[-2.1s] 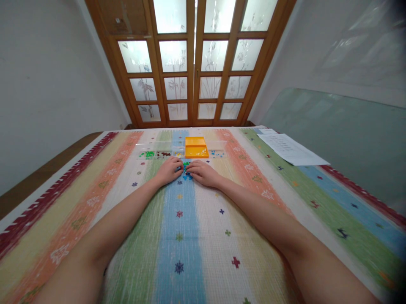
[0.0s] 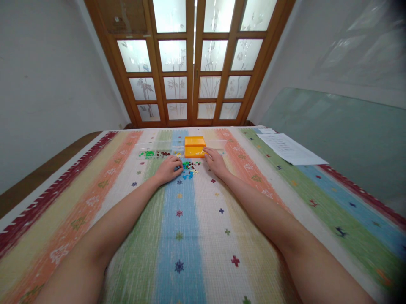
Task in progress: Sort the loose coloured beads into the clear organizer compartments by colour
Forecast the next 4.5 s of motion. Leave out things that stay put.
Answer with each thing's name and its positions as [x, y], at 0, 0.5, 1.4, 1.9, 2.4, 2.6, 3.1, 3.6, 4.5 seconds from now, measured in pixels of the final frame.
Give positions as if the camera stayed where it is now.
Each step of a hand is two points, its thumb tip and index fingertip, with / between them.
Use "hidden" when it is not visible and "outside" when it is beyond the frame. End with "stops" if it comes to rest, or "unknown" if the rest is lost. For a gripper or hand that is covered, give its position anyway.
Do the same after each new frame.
green bead: [181, 167] [151, 152] hidden hidden hidden hidden hidden hidden hidden
left hand: [183, 169]/[183, 171] [158, 151]/[159, 153] [148, 154]/[147, 154] [148, 153]/[148, 154] [175, 165]/[176, 164] [178, 168]/[179, 168] [170, 160]/[170, 159] [162, 154]/[162, 152] [172, 159]/[175, 159]
right hand: [205, 155]/[201, 151] [210, 156]/[207, 152] [209, 157]/[206, 154] [210, 157]/[206, 155] [208, 157]/[206, 154] [208, 157]/[205, 154] [203, 161]/[200, 160] [203, 163]/[200, 164] [199, 165]/[196, 166]

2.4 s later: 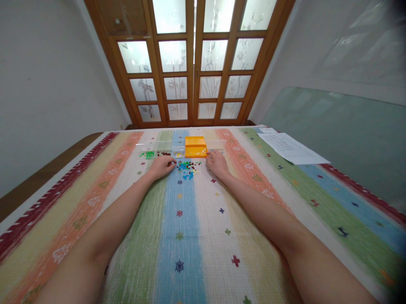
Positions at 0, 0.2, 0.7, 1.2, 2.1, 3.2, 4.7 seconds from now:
left hand: [175, 165]/[176, 164] [178, 168]/[179, 168] [170, 161]/[171, 159] [162, 154]/[162, 153] [172, 159]/[175, 159] [198, 175]/[202, 171] [191, 173]/[196, 172]
right hand: [209, 157]/[206, 154] [208, 157]/[206, 154] [203, 161]/[200, 160] [203, 163]/[201, 164] [199, 165]/[197, 166] [204, 159]/[201, 160] [203, 160]/[201, 162]

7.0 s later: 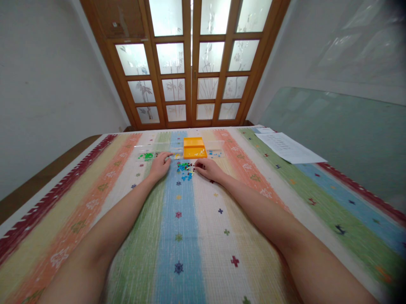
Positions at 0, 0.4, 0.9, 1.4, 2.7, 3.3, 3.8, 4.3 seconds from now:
white bead: [195, 167] [199, 156] hidden hidden hidden hidden hidden hidden
left hand: [170, 159]/[174, 155] [172, 161]/[177, 157] [173, 162]/[178, 159] [174, 162]/[179, 159] [176, 164]/[180, 162] stops
right hand: [196, 168]/[196, 169] [201, 159]/[200, 158] [204, 156]/[201, 150] [191, 171]/[187, 170] [200, 160]/[195, 158] [191, 169]/[187, 165] [190, 170]/[186, 168] [192, 167]/[189, 166]

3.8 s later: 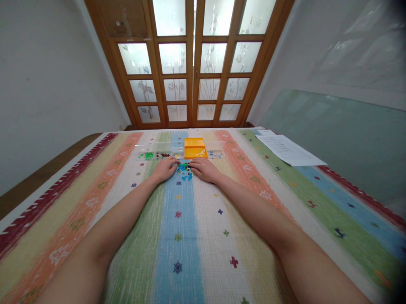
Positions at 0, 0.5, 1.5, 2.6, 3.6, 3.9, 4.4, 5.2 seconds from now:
right hand: [191, 170]/[186, 168] [193, 167]/[189, 166] [205, 155]/[201, 153] [206, 153]/[203, 149] [198, 165]/[197, 166] [196, 170]/[194, 171] [185, 183]/[184, 178] [190, 170]/[190, 170]

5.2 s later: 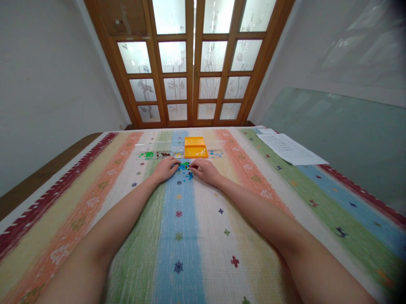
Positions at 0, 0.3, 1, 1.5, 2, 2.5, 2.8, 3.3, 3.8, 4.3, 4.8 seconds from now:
blue bead: [190, 169] [212, 151] hidden hidden hidden hidden hidden hidden hidden hidden hidden
blue bead: hidden hidden hidden hidden [190, 174] [189, 173] [196, 161] [216, 150] hidden hidden hidden
green bead: hidden hidden hidden hidden hidden hidden hidden hidden hidden [187, 170] [180, 164]
left hand: [178, 166]/[181, 164] [178, 166]/[181, 164] [178, 166]/[182, 164] [178, 166]/[182, 164] [178, 166]/[182, 164] [178, 166]/[182, 164] [178, 166]/[181, 164] [186, 172]/[190, 171] [187, 173]/[189, 174] [187, 173]/[188, 174] [181, 165]/[181, 166]
right hand: [190, 169]/[190, 170] [211, 150]/[211, 152] [189, 173]/[187, 174] [186, 179]/[186, 179] [194, 177]/[190, 176] [191, 175]/[189, 177] [198, 162]/[196, 162] [217, 149]/[216, 149] [212, 152]/[212, 149] [208, 156]/[207, 150] [207, 157]/[205, 151]

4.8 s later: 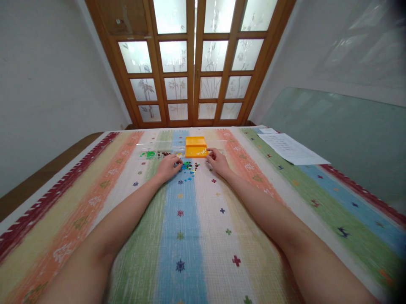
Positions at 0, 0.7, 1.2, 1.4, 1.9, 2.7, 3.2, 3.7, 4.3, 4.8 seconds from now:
green bead: [181, 164] [154, 153] hidden hidden hidden hidden hidden hidden hidden hidden
green bead: hidden hidden hidden hidden [179, 165] [179, 165] [173, 158] [154, 152] hidden hidden
left hand: [182, 165]/[182, 165] [160, 154]/[159, 155] [174, 162]/[176, 161] [179, 165]/[181, 165] [179, 166]/[180, 165] [179, 165]/[180, 165] [173, 159]/[173, 158] [160, 153]/[160, 153] [180, 167]/[182, 165] [180, 171]/[183, 171]
right hand: [208, 157]/[206, 151] [204, 161]/[200, 156] stops

